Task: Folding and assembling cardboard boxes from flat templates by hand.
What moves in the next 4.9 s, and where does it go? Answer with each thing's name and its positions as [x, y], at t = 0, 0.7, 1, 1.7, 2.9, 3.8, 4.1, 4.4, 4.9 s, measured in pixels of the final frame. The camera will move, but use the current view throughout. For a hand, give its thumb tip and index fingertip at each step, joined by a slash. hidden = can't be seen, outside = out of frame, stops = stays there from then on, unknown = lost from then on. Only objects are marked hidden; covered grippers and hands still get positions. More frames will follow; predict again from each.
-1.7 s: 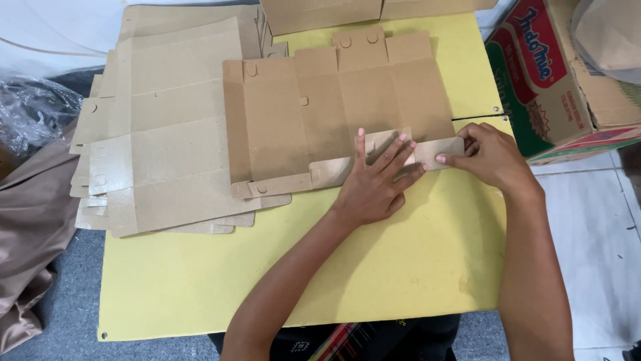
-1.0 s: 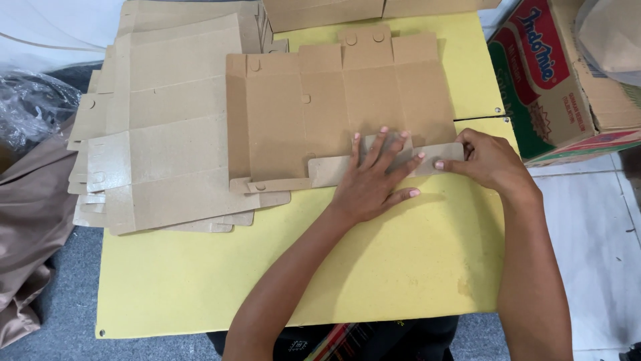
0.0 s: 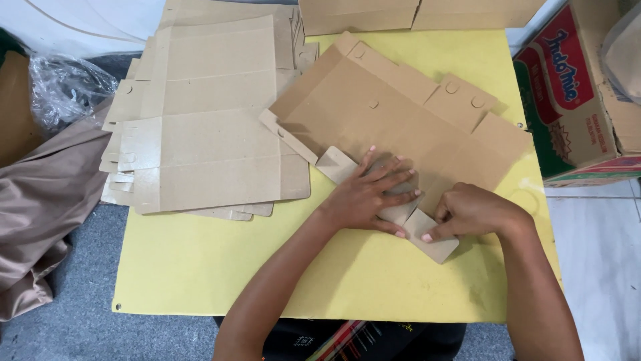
brown cardboard box template: [401, 138] [403, 149] [392, 142] [376, 137] [372, 134] [373, 123] [368, 119] [370, 120] [373, 118]
left hand: [405, 237]/[419, 195] [366, 209]/[367, 156] [353, 177]/[331, 125] [361, 202]/[371, 187] [271, 201]/[306, 191] [254, 163]/[324, 128] [289, 140]/[295, 128] [282, 120]/[287, 112] [366, 161]/[357, 126]
right hand: [424, 240]/[462, 227] [358, 251]/[374, 258] [336, 236]/[338, 234] [361, 252]/[360, 212] [418, 239]/[391, 192] [426, 152]/[419, 143] [391, 170]/[383, 163] [371, 189]/[375, 160] [384, 186]/[386, 160]

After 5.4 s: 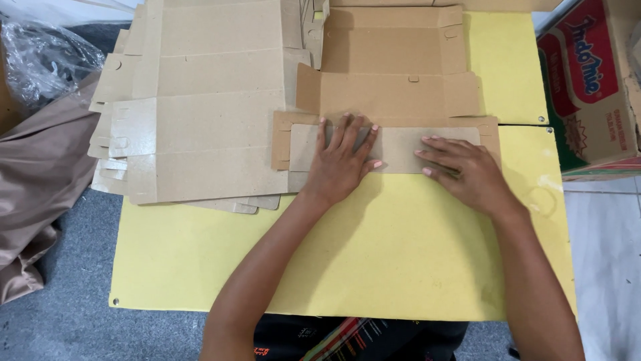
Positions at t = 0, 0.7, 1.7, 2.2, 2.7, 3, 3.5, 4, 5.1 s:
brown cardboard box template: [387, 108] [398, 119] [437, 140] [448, 139] [444, 135] [442, 134] [423, 132] stops
left hand: [379, 163]/[376, 131] [375, 171]/[379, 141] [390, 179]/[372, 146] [375, 161]/[368, 144] [393, 186]/[399, 142] [388, 219]/[376, 198] [328, 229]/[323, 193] [333, 176]/[328, 170] [353, 198]/[364, 192]
right hand: [427, 170]/[418, 156] [441, 189]/[433, 175] [413, 216]/[425, 182] [377, 215]/[388, 175] [421, 170]/[412, 164] [386, 208]/[386, 179] [384, 208]/[384, 179] [387, 252]/[373, 199] [396, 188]/[393, 164]

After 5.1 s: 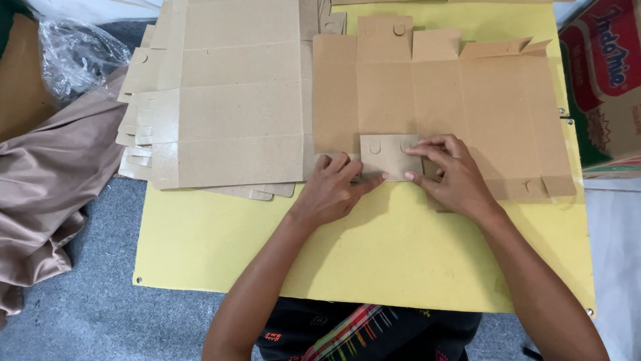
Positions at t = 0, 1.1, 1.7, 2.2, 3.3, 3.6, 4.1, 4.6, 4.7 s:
brown cardboard box template: [439, 118] [434, 114] [425, 104] [425, 100] [425, 104] [415, 98] [413, 97] stops
left hand: [367, 186]/[378, 181] [391, 208]/[400, 172] [421, 177]/[408, 160] [416, 176]/[408, 152] [416, 175]/[419, 164] [404, 156]/[408, 154] [453, 166]/[433, 162] [451, 167]/[440, 149] [454, 166]/[445, 148]
right hand: [410, 178]/[408, 154] [439, 223]/[424, 170] [450, 177]/[449, 158] [443, 175]/[459, 148] [460, 177]/[464, 150] [475, 205]/[458, 159] [481, 164]/[499, 155] [481, 169]/[495, 150] [481, 169]/[496, 151]

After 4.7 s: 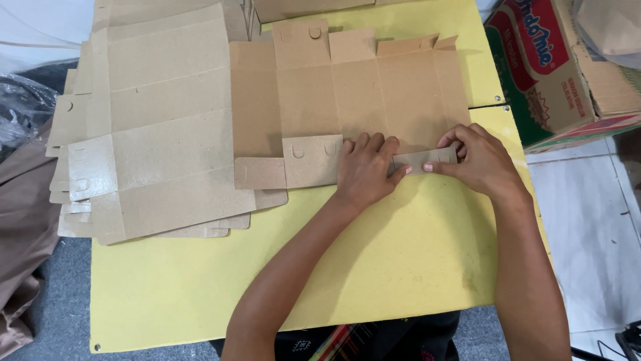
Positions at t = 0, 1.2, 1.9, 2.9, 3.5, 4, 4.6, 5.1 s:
brown cardboard box template: [351, 106] [337, 114] [338, 112] [335, 113] [337, 114] [367, 144] [383, 141] [377, 125]
left hand: [405, 170]/[394, 154] [423, 198]/[444, 174] [421, 199]/[430, 176] [425, 199]/[437, 173] [421, 192]/[432, 194] [416, 263]/[406, 271] [312, 242]/[309, 242] [337, 220]/[330, 158]
right hand: [430, 169]/[442, 149] [446, 161]/[460, 160] [445, 165]/[456, 161] [445, 165]/[453, 162] [441, 194]/[420, 178] [437, 164]/[433, 163] [410, 180]/[407, 171] [405, 190]/[402, 160]

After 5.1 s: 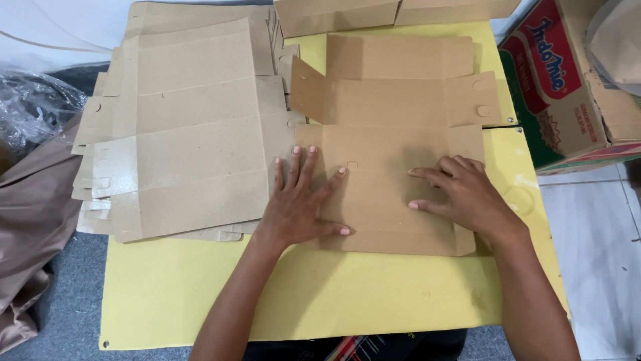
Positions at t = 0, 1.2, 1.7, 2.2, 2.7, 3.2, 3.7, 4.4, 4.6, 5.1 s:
brown cardboard box template: [393, 140] [379, 130] [378, 126] [381, 127] [377, 123] [381, 122] [383, 120] [378, 118] stops
left hand: [349, 231]/[345, 170] [343, 232]/[341, 215] [340, 213]/[322, 214] [339, 217]/[316, 218] [338, 216]/[320, 216] [340, 210]/[328, 196] [376, 218]/[378, 212] [388, 207]/[380, 191] [384, 208]/[378, 191] [385, 203]/[373, 196]
right hand: [416, 205]/[414, 176] [441, 228]/[437, 224] [460, 219]/[454, 208] [473, 213]/[461, 213] [479, 212]/[478, 209] [457, 198]/[478, 215] [412, 223]/[420, 211] [399, 209]/[409, 198] [409, 213]/[412, 200] [399, 191]/[405, 185]

